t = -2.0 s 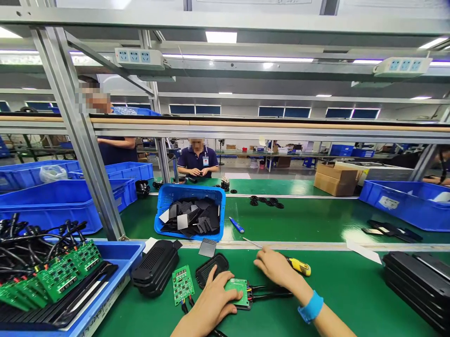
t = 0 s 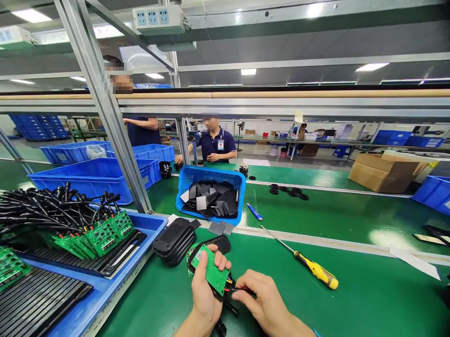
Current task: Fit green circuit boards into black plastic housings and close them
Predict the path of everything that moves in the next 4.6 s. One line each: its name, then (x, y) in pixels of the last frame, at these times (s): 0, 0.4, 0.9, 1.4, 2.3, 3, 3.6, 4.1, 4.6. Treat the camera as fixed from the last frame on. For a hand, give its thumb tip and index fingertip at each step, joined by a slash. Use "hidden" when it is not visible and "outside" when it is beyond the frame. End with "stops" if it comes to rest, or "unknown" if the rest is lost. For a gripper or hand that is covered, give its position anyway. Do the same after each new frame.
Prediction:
black plastic housing half: (209, 273) (207, 274) (207, 275) (208, 278) (215, 284) (209, 275) (210, 275) (210, 278) (213, 275)
left hand: (205, 252)/(215, 251) (204, 253)/(214, 252) (201, 257)/(213, 255) (210, 270)/(221, 265) (211, 250)/(219, 252) (207, 255)/(218, 256) (208, 257)/(219, 260) (214, 269)/(223, 269) (212, 256)/(221, 260)
right hand: (232, 294)/(239, 295) (236, 294)/(239, 292) (230, 288)/(228, 308) (228, 296)/(229, 309) (244, 290)/(244, 286) (235, 287)/(234, 307) (234, 292)/(240, 295) (234, 288)/(236, 304) (230, 310)/(226, 284)

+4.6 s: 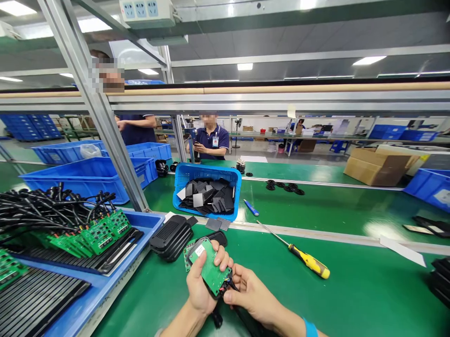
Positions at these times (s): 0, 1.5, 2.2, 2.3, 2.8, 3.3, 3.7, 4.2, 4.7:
green circuit board with black cables: (210, 267) (220, 265) (247, 240) (247, 238) (246, 240) (249, 232) (246, 236) hidden hidden
black plastic housing half: (209, 270) (218, 268) (247, 242) (247, 241) (246, 243) (249, 235) (249, 234) (230, 267) (228, 271)
black plastic housing cover: (217, 239) (217, 239) (217, 239) (217, 239) (216, 248) (220, 237) (218, 260) (216, 268) (215, 273)
gray square pad: (213, 224) (213, 224) (220, 224) (219, 223) (217, 245) (217, 253) (218, 262) hidden hidden
left hand: (207, 252)/(216, 255) (218, 249)/(228, 247) (211, 229)/(221, 219) (209, 226)/(218, 220) (212, 235)/(217, 236) (227, 246)/(214, 221) (215, 245)/(221, 243) (222, 275)/(216, 238) (222, 291)/(216, 240)
right hand: (224, 302)/(221, 278) (229, 286)/(222, 283) (262, 247)/(245, 247) (264, 246)/(246, 246) (259, 248)/(244, 249) (259, 242)/(243, 242) (262, 241)/(250, 231) (242, 290)/(230, 254) (243, 302)/(230, 261)

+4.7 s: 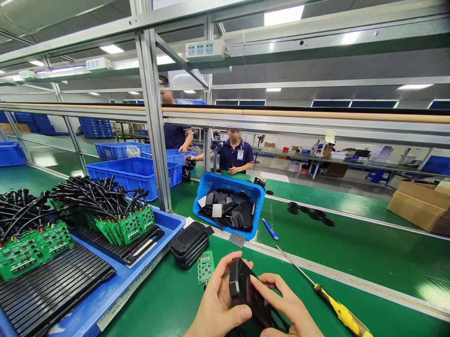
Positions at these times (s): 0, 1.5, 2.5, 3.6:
black plastic housing half: (250, 294) (257, 312) (256, 309) (256, 317)
black plastic housing cover: (239, 292) (257, 323) (256, 320) (255, 327)
left hand: (246, 315)/(239, 256) (263, 322)/(272, 304) (258, 317)/(268, 302) (261, 320)/(273, 307)
right hand: (263, 336)/(251, 283) (277, 322)/(272, 304) (276, 329)/(269, 300) (265, 331)/(264, 311)

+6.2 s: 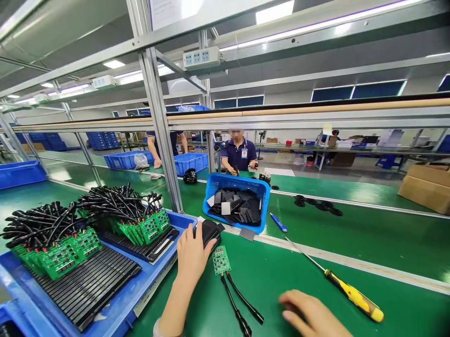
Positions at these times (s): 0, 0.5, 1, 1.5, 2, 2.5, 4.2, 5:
green circuit board with black cables: (221, 260) (228, 261) (243, 264) stops
stack of black plastic housings: (209, 236) (203, 239) (211, 237) (210, 234) (212, 235) (214, 233) (210, 234) (197, 246)
left hand: (211, 238)/(199, 223) (192, 229)/(189, 222) (208, 238)/(203, 226) (205, 235)/(199, 220) (209, 242)/(203, 221) (212, 247)/(209, 224) (213, 247)/(196, 228) (197, 262)/(183, 242)
right hand: (290, 313)/(283, 307) (245, 281)/(239, 271) (262, 284)/(257, 279) (264, 287)/(256, 279) (265, 288)/(257, 281) (265, 288)/(258, 285) (270, 281)/(263, 266) unknown

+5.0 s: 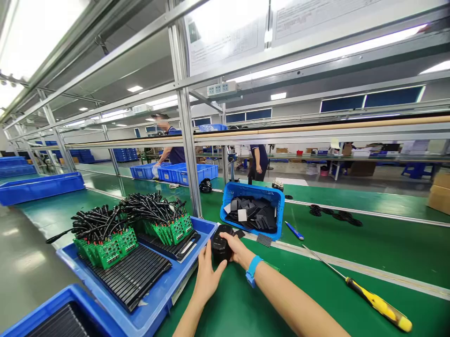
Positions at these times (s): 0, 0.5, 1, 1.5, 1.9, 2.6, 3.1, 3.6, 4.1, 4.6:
green circuit board with black cables: (264, 267) (262, 267) (289, 258) (296, 244) (274, 259) (274, 260) (274, 262) (273, 265) (272, 267) (265, 270)
black plastic housing half: (222, 234) (225, 230) (227, 229) (266, 246) (269, 261) (272, 264) (270, 263) (269, 264) (271, 267) (265, 272)
left hand: (222, 259)/(208, 241) (227, 240)/(218, 228) (231, 235)/(219, 231) (269, 248)/(261, 237) (278, 269)/(265, 245) (278, 267)/(266, 245) (275, 261)/(263, 247) (274, 261)/(262, 248) (273, 259)/(264, 247) (267, 267)/(260, 255)

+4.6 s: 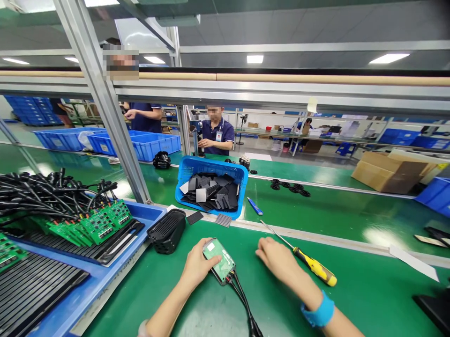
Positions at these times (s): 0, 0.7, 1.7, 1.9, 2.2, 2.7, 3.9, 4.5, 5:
green circuit board with black cables: (219, 259) (221, 260) (219, 259) (221, 258) (215, 253) (203, 263) (200, 273) (198, 265) (200, 264)
black plastic housing half: (218, 262) (220, 265) (219, 262) (221, 260) (211, 254) (199, 265) (195, 273) (196, 269) (198, 268)
yellow-handled screwdriver: (307, 260) (260, 243) (291, 254) (287, 253) (288, 257) stops
left hand: (220, 257)/(215, 242) (218, 258)/(210, 233) (220, 253)/(216, 236) (223, 252)/(214, 229) (213, 240)/(211, 232) (202, 246)/(207, 245) (196, 270)/(209, 260) (190, 247)/(202, 247) (193, 245)/(205, 247)
right hand: (263, 253)/(265, 252) (246, 239)/(253, 243) (283, 253)/(281, 249) (257, 259)/(260, 248) (232, 286)/(229, 265) (225, 288)/(229, 288) (217, 291)/(217, 307) (223, 286)/(224, 272) (222, 285)/(227, 283)

